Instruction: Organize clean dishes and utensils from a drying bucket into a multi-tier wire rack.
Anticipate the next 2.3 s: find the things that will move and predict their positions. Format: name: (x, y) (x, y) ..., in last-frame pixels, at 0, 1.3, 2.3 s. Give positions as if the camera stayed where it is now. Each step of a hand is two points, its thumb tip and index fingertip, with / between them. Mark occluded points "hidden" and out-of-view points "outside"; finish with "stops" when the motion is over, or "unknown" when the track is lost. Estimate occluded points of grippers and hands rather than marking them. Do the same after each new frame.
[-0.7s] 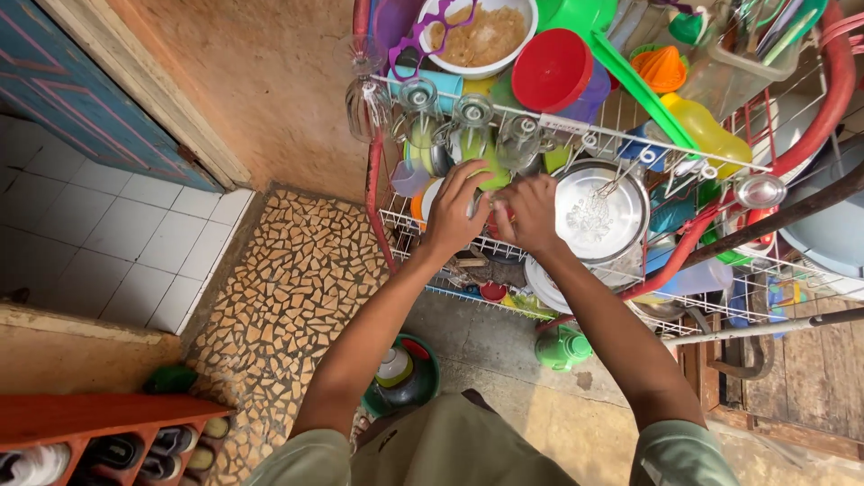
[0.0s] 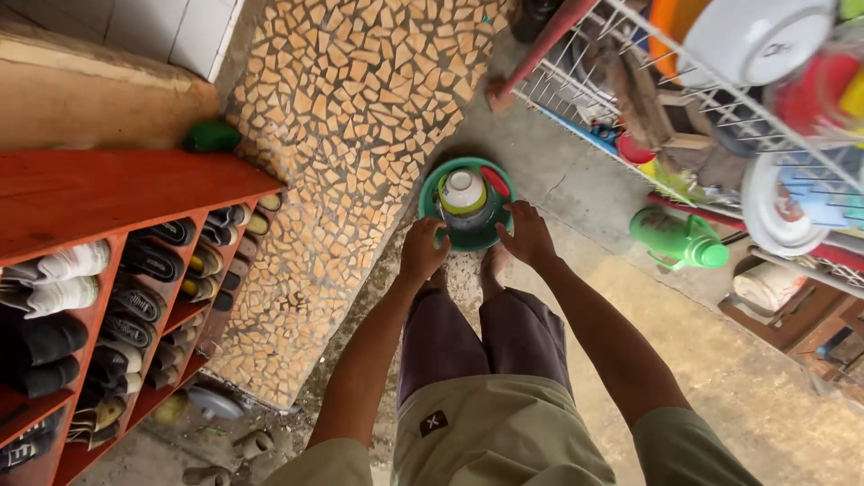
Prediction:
small white bowl: (462, 188) (471, 193) (561, 195)
left hand: (446, 236)/(442, 226) (479, 214)/(456, 185) (566, 238)/(532, 163)
right hand: (498, 227)/(505, 205) (478, 192)/(495, 187) (585, 198)/(598, 181)

